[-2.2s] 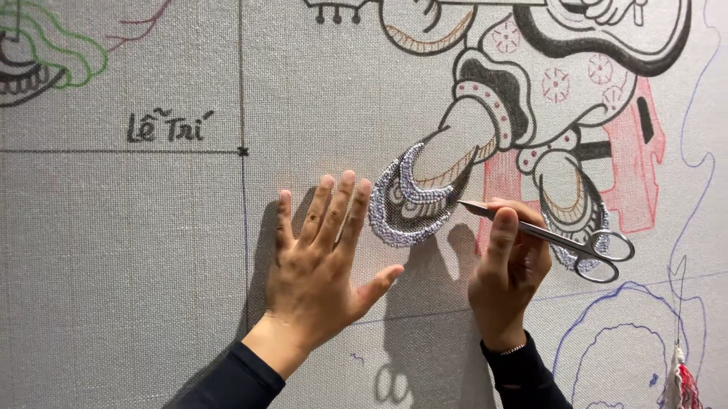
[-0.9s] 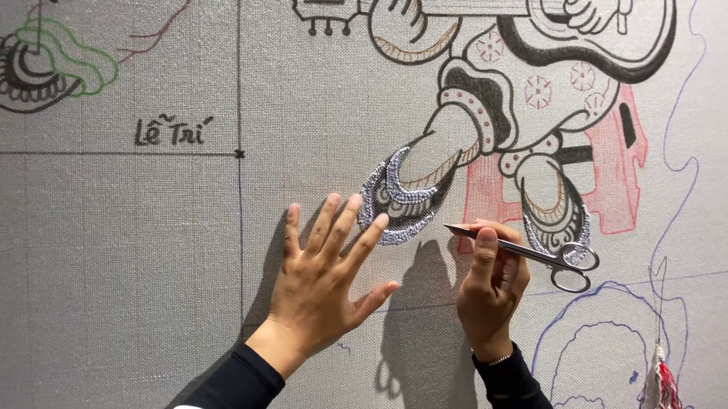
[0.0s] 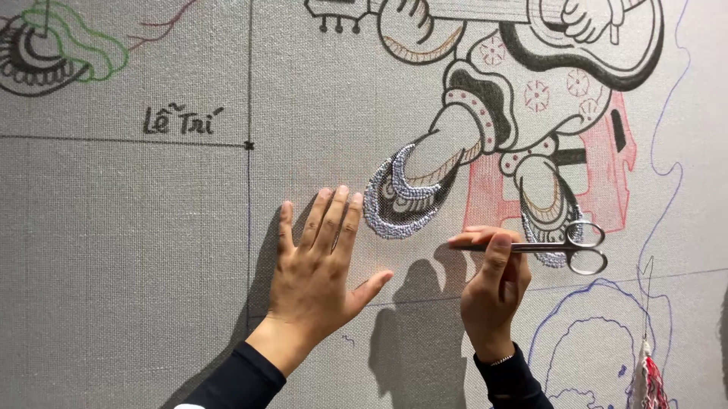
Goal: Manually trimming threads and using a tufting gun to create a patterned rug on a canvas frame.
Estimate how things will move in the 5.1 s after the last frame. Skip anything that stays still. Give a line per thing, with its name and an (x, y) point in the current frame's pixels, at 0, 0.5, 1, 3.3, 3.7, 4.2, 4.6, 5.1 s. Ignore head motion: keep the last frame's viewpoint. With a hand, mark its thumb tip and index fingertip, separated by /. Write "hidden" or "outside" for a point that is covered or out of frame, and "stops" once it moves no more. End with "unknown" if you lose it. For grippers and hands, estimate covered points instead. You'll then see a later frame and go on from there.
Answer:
metal scissors: (535, 247) (468, 285) (351, 347) hidden hidden hidden hidden hidden
left hand: (391, 275)/(356, 201) (324, 301)/(321, 247) (293, 354)/(319, 338) unknown
right hand: (504, 238)/(476, 242) (449, 275)/(420, 286) (360, 377)/(339, 408) unknown

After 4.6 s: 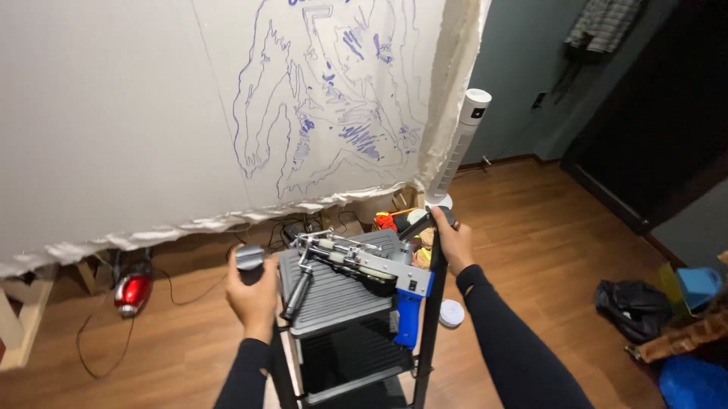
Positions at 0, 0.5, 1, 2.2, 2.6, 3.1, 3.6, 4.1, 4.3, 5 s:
metal scissors: hidden hidden hidden hidden (436, 179) (431, 169) (443, 169) (428, 188) (433, 232) (428, 268)
black and grey step ladder: (344, 318) (345, 318) (337, 287) (336, 254) (335, 251) (316, 232) stops
left hand: (270, 258)/(248, 248) (278, 250)/(266, 244) (272, 213)/(262, 207) (268, 180)/(260, 175) (272, 185)/(241, 175) (375, 168)/(365, 151) (422, 146)/(418, 147) (430, 191)/(428, 192) (420, 220)/(417, 220) (419, 261)/(417, 262)
right hand: (438, 210)/(435, 225) (449, 195)/(440, 208) (431, 168)/(425, 185) (417, 144)/(409, 156) (437, 163)/(423, 169) (420, 184)/(420, 190) (440, 180)/(437, 178) (435, 203)/(431, 202) (439, 241)/(436, 244) (435, 276)/(435, 274)

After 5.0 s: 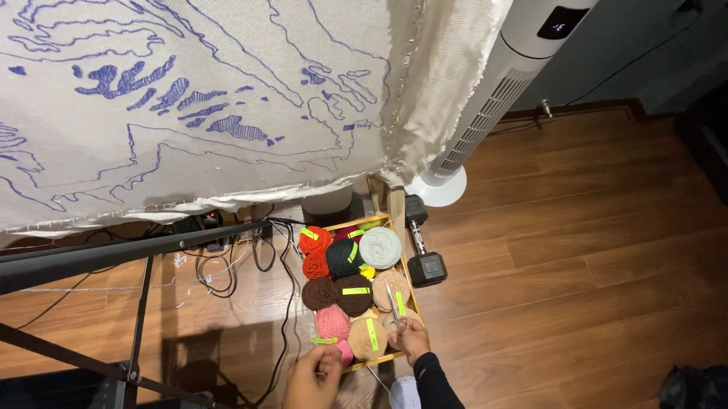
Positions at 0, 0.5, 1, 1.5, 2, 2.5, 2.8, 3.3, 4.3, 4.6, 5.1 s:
metal scissors: (394, 307) (388, 333) (378, 387) outside hidden hidden hidden hidden hidden hidden hidden
tufting gun with blue handle: outside outside outside (89, 356) (3, 334) outside outside outside outside outside outside
left hand: (339, 358)/(337, 356) (364, 311)/(364, 317) (112, 357)/(171, 369) outside outside outside/(1, 61) outside outside outside outside outside
right hand: (398, 325)/(400, 319) (393, 290)/(382, 285) (297, 330)/(279, 348) outside outside outside/(88, 244) unknown

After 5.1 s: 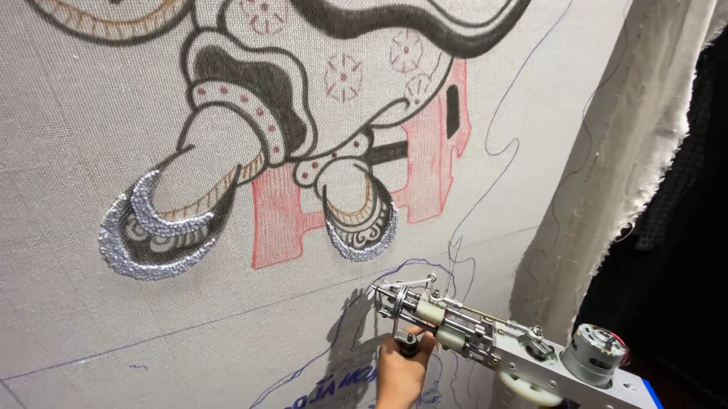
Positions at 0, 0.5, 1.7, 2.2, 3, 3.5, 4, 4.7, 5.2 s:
tufting gun with blue handle: (529, 361) (549, 389) outside outside (547, 382) (509, 307) (453, 303) (407, 406) (420, 386)
left hand: (432, 340)/(429, 338) (430, 352)/(427, 350) (432, 388)/(431, 387) (424, 371)/(423, 369) (414, 358)/(421, 354) (381, 312)/(390, 308) (323, 331)/(330, 321) outside outside

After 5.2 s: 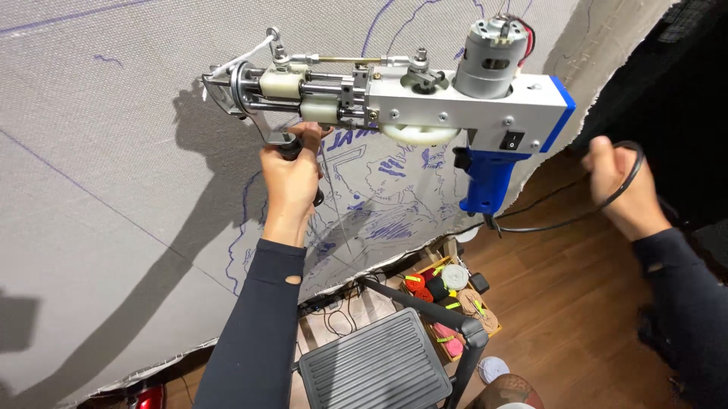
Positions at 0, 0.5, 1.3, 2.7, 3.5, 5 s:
tufting gun with blue handle: (421, 105) (421, 35) (372, 2) (243, 132) (319, 136) (407, 167)
black power cord: (591, 210) (679, 200) (467, 267) (420, 299) (420, 299) hidden
pale lavender yarn strand: hidden hidden (279, 125) (524, 262) hidden hidden
left hand: (316, 125)/(323, 131) (298, 74)/(311, 78) (240, 21)/(256, 25) (194, 129)/(199, 133) (264, 137)/(261, 141) (329, 164)/(333, 172)
right hand: (599, 143)/(590, 173) outside/(646, 142) (425, 187)/(412, 213) (637, 283)/(651, 283) unknown

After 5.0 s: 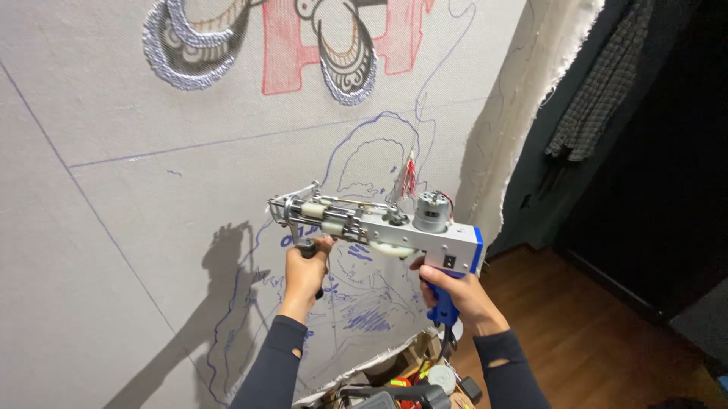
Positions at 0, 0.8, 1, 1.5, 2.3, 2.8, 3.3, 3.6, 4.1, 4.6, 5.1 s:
tufting gun with blue handle: (392, 233) (466, 219) (483, 205) (480, 174) (472, 182) (470, 181) (483, 167) (487, 164) (490, 159) (491, 159) (469, 150)
left hand: (329, 238)/(333, 245) (392, 209)/(391, 216) (406, 189)/(405, 194) (401, 166)/(399, 169) (409, 159)/(409, 163) (409, 158)/(410, 161) (411, 159)/(408, 165) (413, 161)/(402, 169) (413, 161)/(402, 169) (411, 164)/(401, 171) (397, 160)/(388, 171)
right hand: (423, 271)/(416, 270) (502, 266)/(474, 274) (516, 252)/(488, 260) (510, 221)/(487, 233) (496, 245)/(503, 213) (494, 241)/(499, 204) (500, 221)/(487, 226) (518, 209)/(477, 225) (522, 206)/(478, 222) (521, 205)/(477, 222) (490, 192)/(454, 210)

